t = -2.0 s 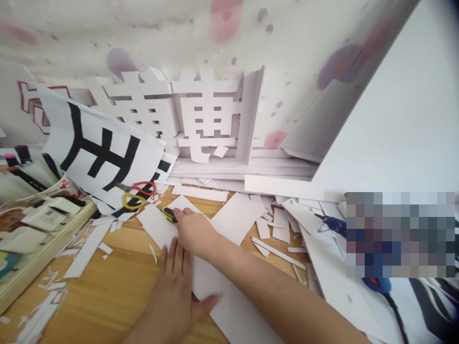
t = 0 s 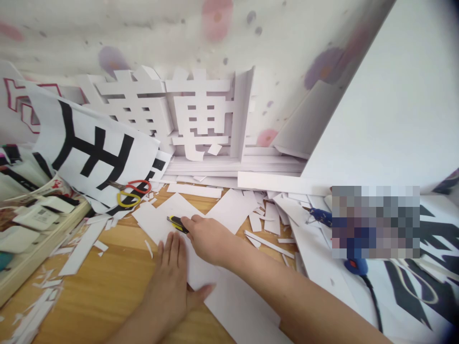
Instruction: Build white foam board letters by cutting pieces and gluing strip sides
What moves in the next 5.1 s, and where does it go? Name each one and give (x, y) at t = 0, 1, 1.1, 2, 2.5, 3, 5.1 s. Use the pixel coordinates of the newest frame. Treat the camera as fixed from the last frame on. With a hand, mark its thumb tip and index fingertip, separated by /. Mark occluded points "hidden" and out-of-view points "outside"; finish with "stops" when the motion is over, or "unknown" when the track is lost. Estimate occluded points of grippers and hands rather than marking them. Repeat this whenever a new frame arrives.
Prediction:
yellow and black utility knife: (179, 225) (190, 235) (191, 236) (206, 250) (214, 259) (226, 271) (281, 322)
right hand: (190, 235)/(183, 225) (206, 247)/(194, 235) (208, 249)/(196, 237) (228, 269)/(210, 249) (241, 278)/(219, 257) (257, 293)/(229, 264) outside/(290, 324)

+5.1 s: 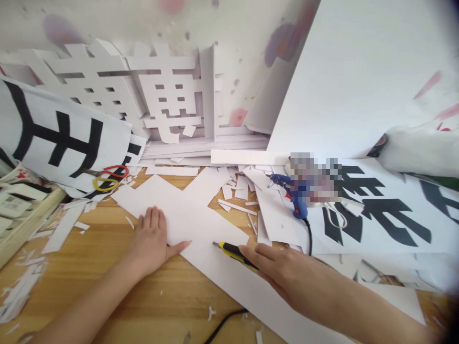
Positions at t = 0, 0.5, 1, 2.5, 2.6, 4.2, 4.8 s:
yellow and black utility knife: (235, 253) (250, 264) (265, 274) (163, 196) (163, 196) (133, 191) (160, 188)
left hand: (188, 241)/(160, 211) (187, 241)/(160, 211) (187, 241)/(160, 211) (188, 243)/(162, 213) (188, 243)/(162, 213) (183, 229)/(175, 207) (157, 224)/(160, 218)

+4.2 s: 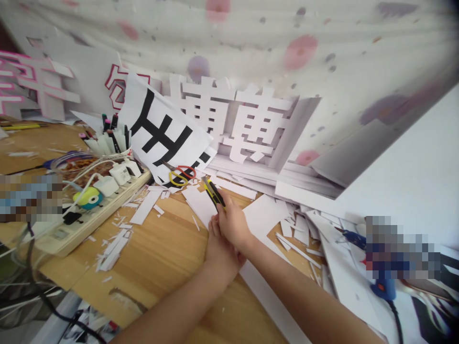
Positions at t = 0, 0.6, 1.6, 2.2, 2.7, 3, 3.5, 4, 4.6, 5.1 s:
yellow and black utility knife: (215, 195) (230, 199) (225, 197) (224, 229) (196, 214) (196, 213) (193, 209) (193, 209) (195, 212) (200, 217)
left hand: (243, 248)/(237, 221) (226, 234)/(222, 226) (211, 219)/(202, 204) (211, 219)/(203, 204) (212, 219)/(202, 205) (213, 219)/(203, 205) (211, 220)/(201, 205) (211, 221)/(203, 203) stops
right hand: (219, 206)/(215, 191) (232, 208)/(232, 197) (227, 212)/(228, 197) (239, 247)/(227, 228) (201, 237)/(195, 215) (199, 233)/(194, 214) (196, 229)/(191, 210) (195, 235)/(191, 219) (198, 238)/(191, 218) (208, 242)/(198, 219)

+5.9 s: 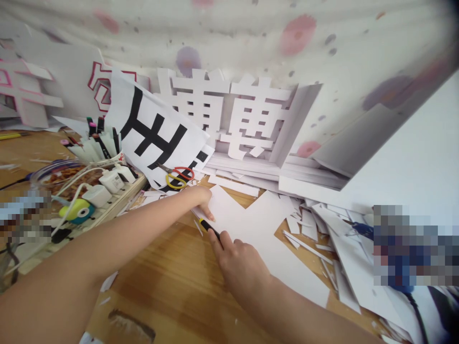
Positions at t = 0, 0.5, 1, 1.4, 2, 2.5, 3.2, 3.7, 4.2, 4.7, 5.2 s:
yellow and black utility knife: (211, 231) (215, 238) (223, 244) (226, 248) (233, 253) (235, 254) (227, 247) (228, 249) (232, 254) (246, 264) (240, 248)
right hand: (224, 262)/(209, 233) (230, 267)/(213, 243) (243, 281)/(221, 249) (247, 287)/(225, 253) (264, 293)/(235, 257) (270, 292)/(240, 259) (255, 287)/(229, 250) (251, 296)/(228, 252) (268, 303)/(235, 260) (282, 299)/(251, 266) (263, 271)/(244, 246)

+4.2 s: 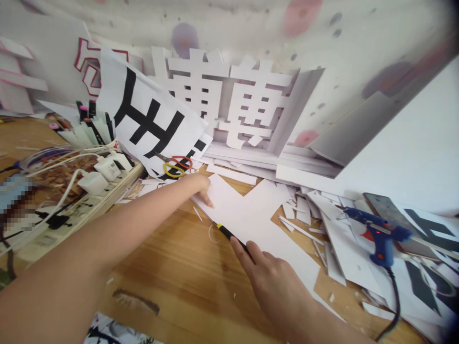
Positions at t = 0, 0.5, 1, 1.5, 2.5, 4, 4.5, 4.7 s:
yellow and black utility knife: (231, 237) (244, 245) (238, 230) (270, 205) (291, 212) stops
long white foam board strip: (235, 233) (235, 233) (235, 233) (251, 237) (277, 236) (299, 200) (271, 234) (281, 230)
left hand: (213, 212)/(206, 191) (215, 212)/(207, 191) (213, 212)/(206, 192) (214, 210)/(204, 192) (208, 186)/(201, 182) (201, 190)/(196, 181) (200, 186)/(199, 176) (200, 186)/(200, 176)
right hand: (264, 278)/(233, 242) (277, 274)/(249, 246) (260, 251)/(243, 229) (283, 224)/(274, 207) (272, 286)/(261, 244) (305, 227)/(305, 209) (291, 262)/(281, 241) (284, 267)/(274, 245)

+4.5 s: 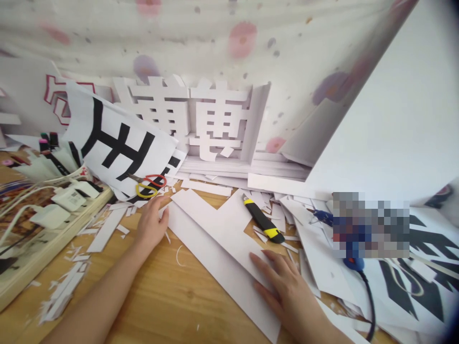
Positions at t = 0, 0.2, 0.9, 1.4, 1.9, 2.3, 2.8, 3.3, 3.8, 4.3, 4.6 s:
long white foam board strip: (231, 252) (223, 251) (223, 241) (223, 244) (222, 249) (222, 251) (223, 252) (222, 253) (216, 250) (208, 247) (207, 247)
left hand: (167, 207)/(168, 196) (166, 207)/(168, 196) (169, 210)/(174, 198) (191, 228)/(190, 207) unknown
right hand: (260, 280)/(250, 256) (252, 286)/(242, 263) (253, 278)/(246, 255) (253, 288)/(243, 262) (253, 293)/(242, 266) (252, 293)/(241, 266) (270, 311)/(245, 274) stops

